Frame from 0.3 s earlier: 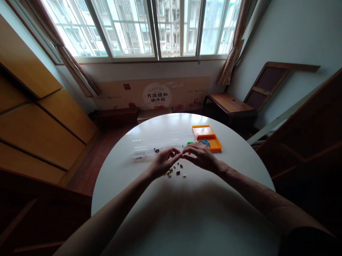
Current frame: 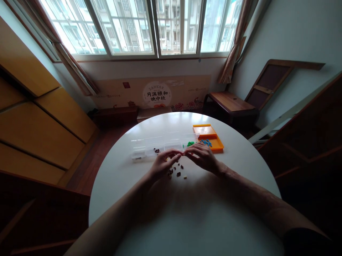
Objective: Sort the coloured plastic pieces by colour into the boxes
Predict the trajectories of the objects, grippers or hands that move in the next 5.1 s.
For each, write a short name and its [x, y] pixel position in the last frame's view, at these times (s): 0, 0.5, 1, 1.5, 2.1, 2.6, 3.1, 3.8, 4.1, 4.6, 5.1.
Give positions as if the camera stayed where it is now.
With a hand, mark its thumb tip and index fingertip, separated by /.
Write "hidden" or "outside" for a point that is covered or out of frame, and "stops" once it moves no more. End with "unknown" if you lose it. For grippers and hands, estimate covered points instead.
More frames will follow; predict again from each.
small green plastic piece: [183, 154] [196, 142] [193, 146] hidden hidden hidden hidden hidden hidden hidden hidden
small green plastic piece: hidden hidden hidden hidden [179, 160] [194, 143] [192, 146] hidden hidden hidden hidden
small green plastic piece: hidden hidden hidden hidden hidden hidden hidden hidden [181, 160] [192, 146] hidden
left hand: [181, 155]/[182, 155] [164, 157]/[164, 159] [166, 160]/[167, 163] [173, 156]/[173, 157] [179, 162]/[178, 161] [171, 157]/[171, 157] [171, 158]/[171, 160] [177, 158]/[176, 160] [181, 160]/[179, 163] [172, 157]/[171, 160] [174, 160]/[174, 160]
right hand: [186, 154]/[185, 154] [197, 142]/[195, 141] [195, 147]/[192, 147] [186, 158]/[184, 156] [183, 162]/[181, 162] [195, 144]/[193, 142] [194, 147]/[191, 146] [185, 159]/[184, 156] [182, 164]/[181, 163] [192, 146]/[192, 147] [185, 158]/[181, 155]

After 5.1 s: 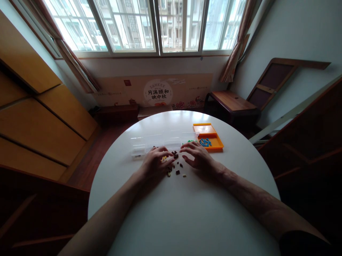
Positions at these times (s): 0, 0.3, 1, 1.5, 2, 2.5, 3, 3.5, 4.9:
small brown plastic piece: hidden [176, 157] [170, 150] [167, 146] hidden hidden hidden hidden hidden
left hand: [173, 159]/[173, 158] [175, 159]/[174, 158] [170, 151]/[170, 152] [167, 146]/[168, 146] [158, 144]/[159, 145] [176, 157]/[175, 157] [177, 159]/[177, 159] stops
right hand: [184, 156]/[180, 154] [182, 159]/[175, 157] [181, 159]/[180, 160] [183, 156]/[182, 157] [182, 160]/[181, 161] [183, 158]/[182, 159] [182, 160]/[180, 160] stops

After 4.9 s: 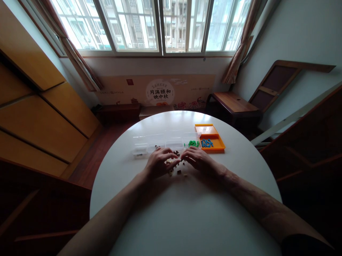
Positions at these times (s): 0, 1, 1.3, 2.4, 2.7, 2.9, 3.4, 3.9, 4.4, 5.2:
small brown plastic piece: [180, 159] [159, 144] hidden hidden hidden hidden hidden hidden hidden hidden
small brown plastic piece: hidden [188, 162] hidden hidden [188, 161] [188, 160] [183, 158] [180, 161] [167, 148] hidden
left hand: [179, 160]/[177, 160] [157, 147]/[157, 147] [161, 148]/[161, 149] [163, 147]/[161, 150] [154, 144]/[153, 147] [155, 145]/[153, 148] [168, 152]/[165, 155] [179, 161]/[178, 161] [166, 149]/[166, 150] [173, 156]/[170, 155]
right hand: [184, 159]/[182, 161] [184, 164]/[185, 166] [185, 160]/[184, 162] [189, 160]/[186, 160] [192, 163]/[188, 162] [191, 162]/[188, 163] [186, 159]/[185, 161] [183, 161]/[182, 162] [186, 160]/[185, 159] [183, 158]/[183, 159]

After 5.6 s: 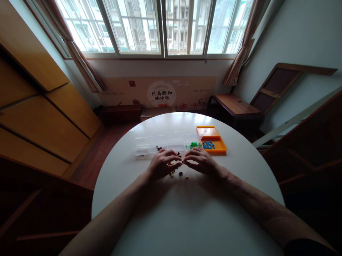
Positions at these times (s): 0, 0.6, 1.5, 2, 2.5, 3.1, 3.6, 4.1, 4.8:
square dark brown plastic piece: [181, 174] [181, 174] [182, 163] [176, 158] hidden hidden hidden hidden hidden
small brown plastic piece: [182, 161] [163, 148] hidden hidden hidden hidden hidden hidden hidden
small brown plastic piece: hidden hidden hidden hidden hidden hidden [182, 162] [183, 163] [167, 148]
left hand: [182, 164]/[181, 161] [164, 148]/[164, 148] [181, 164]/[180, 163] [176, 158]/[176, 158] [158, 147]/[158, 148] [174, 157]/[173, 158] [179, 163]/[178, 162] [181, 165]/[180, 162] [167, 149]/[166, 149]
right hand: [185, 163]/[184, 163] [184, 176]/[182, 171] [185, 164]/[184, 165] [185, 162]/[183, 158] [186, 162]/[180, 158] [185, 164]/[180, 163] [185, 164]/[183, 164] [184, 164]/[184, 164] [186, 162]/[179, 157]

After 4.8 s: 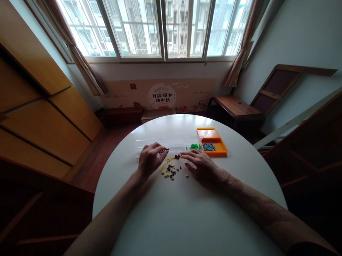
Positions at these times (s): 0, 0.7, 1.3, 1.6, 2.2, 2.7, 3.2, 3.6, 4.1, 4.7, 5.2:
small brown plastic piece: hidden [183, 159] [183, 159] [182, 162] [177, 160] [160, 148] hidden hidden hidden hidden hidden
left hand: [167, 151]/[166, 151] [163, 151]/[163, 152] [180, 164]/[179, 164] [181, 164]/[180, 164] [176, 161]/[176, 161] [159, 149]/[159, 150] [173, 160]/[173, 162] [181, 165]/[179, 165] [177, 160]/[176, 161] [157, 147]/[157, 146] [172, 159]/[173, 159]
right hand: [186, 164]/[179, 159] [186, 161]/[183, 162] [186, 159]/[185, 162] [185, 162]/[184, 164] [184, 166]/[183, 164] [184, 168]/[185, 171] [183, 167]/[183, 169] [183, 163]/[183, 164] [184, 162]/[181, 161] [184, 166]/[177, 157] [186, 164]/[180, 159]

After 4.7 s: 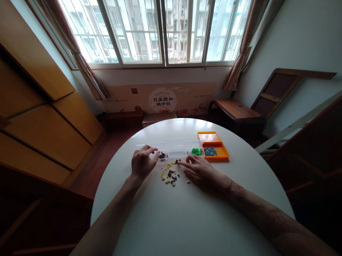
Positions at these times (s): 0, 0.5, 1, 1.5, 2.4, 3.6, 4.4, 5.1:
small brown plastic piece: [178, 162] [182, 163] [183, 166] [186, 166] [182, 169] [161, 154] hidden hidden
small brown plastic piece: hidden hidden hidden hidden hidden [178, 162] [185, 166] [184, 169]
left hand: [158, 152]/[158, 151] [173, 164]/[174, 165] [174, 166]/[176, 167] [174, 166]/[175, 169] [182, 171]/[182, 169] [161, 154]/[160, 155] [166, 157]/[166, 158] [177, 168]/[178, 169]
right hand: [185, 172]/[178, 163] [187, 170]/[181, 165] [187, 168]/[183, 167] [188, 166]/[188, 169] [186, 170]/[186, 170] [187, 171]/[180, 164] [188, 167]/[183, 166] [186, 170]/[185, 171]

